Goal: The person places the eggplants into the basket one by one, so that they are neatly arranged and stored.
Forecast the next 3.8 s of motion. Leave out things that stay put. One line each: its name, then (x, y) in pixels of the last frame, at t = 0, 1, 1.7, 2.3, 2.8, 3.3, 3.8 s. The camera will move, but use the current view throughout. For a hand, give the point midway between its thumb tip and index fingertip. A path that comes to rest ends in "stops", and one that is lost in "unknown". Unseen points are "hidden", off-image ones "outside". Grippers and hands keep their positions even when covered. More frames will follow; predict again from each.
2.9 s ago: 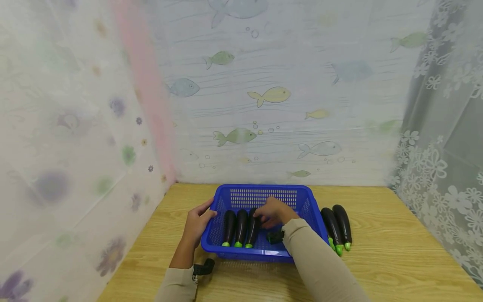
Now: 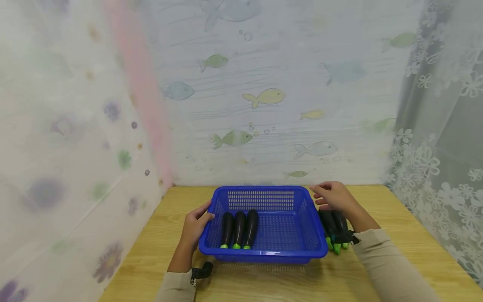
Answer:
right hand: (309, 188) (336, 203) (336, 210) (337, 211) (338, 211) (339, 211) (340, 206)

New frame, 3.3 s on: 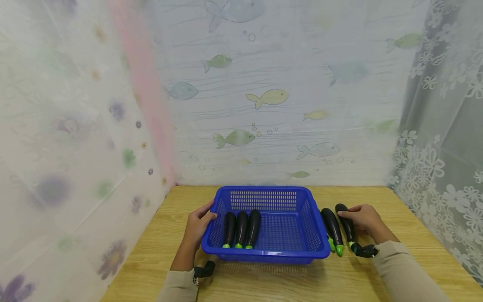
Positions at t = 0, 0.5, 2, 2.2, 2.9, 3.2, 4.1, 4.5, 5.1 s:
dark purple eggplant with small green stem: (346, 224) (346, 221) (337, 208) (335, 207) (321, 203) (314, 202) (293, 203) (286, 206) (277, 214)
right hand: (341, 212) (342, 207) (333, 194) (331, 193) (317, 189) (311, 188) (289, 189) (283, 193) (275, 201)

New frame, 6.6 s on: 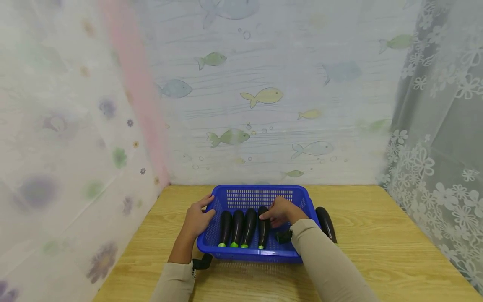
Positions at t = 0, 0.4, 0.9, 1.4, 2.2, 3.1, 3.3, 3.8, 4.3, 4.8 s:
right hand: (262, 216) (263, 216) (263, 216) (263, 214) (265, 200) (288, 189) (295, 189) (312, 196) (322, 203) (323, 210)

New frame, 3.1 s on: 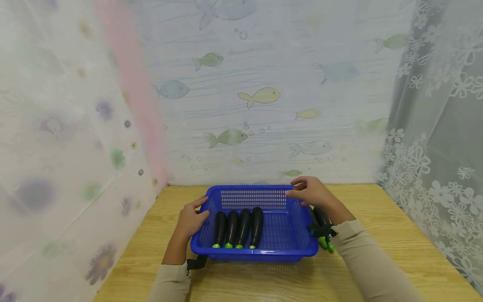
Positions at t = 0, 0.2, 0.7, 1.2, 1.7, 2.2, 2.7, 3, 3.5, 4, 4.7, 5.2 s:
dark purple eggplant with green stem: (324, 227) (324, 227) (324, 227) (324, 227) (325, 227) (325, 227) (325, 226) (324, 224) (324, 219) (320, 213) (309, 206) (297, 204)
right hand: (286, 188) (293, 188) (310, 195) (320, 203) (321, 209) (321, 212) (320, 210) (321, 209) (320, 204) (317, 197) (305, 190) (293, 188)

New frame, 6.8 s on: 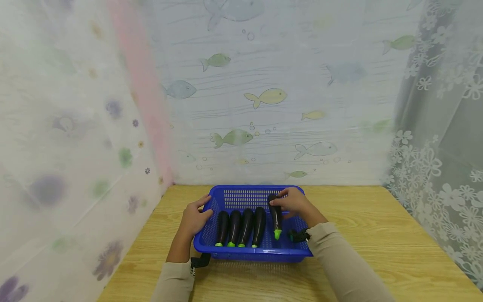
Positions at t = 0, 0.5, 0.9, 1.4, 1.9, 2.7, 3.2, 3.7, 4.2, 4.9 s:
dark purple eggplant with green stem: (275, 216) (274, 223) (274, 226) stops
dark purple eggplant with green stem: (315, 216) (315, 216) (315, 216) (315, 216) (315, 216) (315, 216) (315, 216) (315, 216) (315, 216) (325, 224)
right hand: (272, 201) (271, 207) (271, 211) (272, 214) (272, 214) (272, 211) (276, 193) (297, 186) (315, 195) (312, 211)

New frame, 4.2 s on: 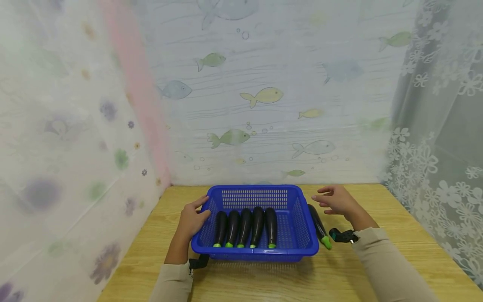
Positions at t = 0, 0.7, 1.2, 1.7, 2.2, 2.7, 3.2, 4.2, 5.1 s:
dark purple eggplant with green stem: (318, 225) (318, 225) (324, 225) (328, 225) (330, 224) (329, 219) (326, 209) (310, 197) (293, 204)
right hand: (312, 194) (310, 210) (320, 212) (321, 213) (322, 213) (323, 203) (323, 189) (306, 176) (291, 184)

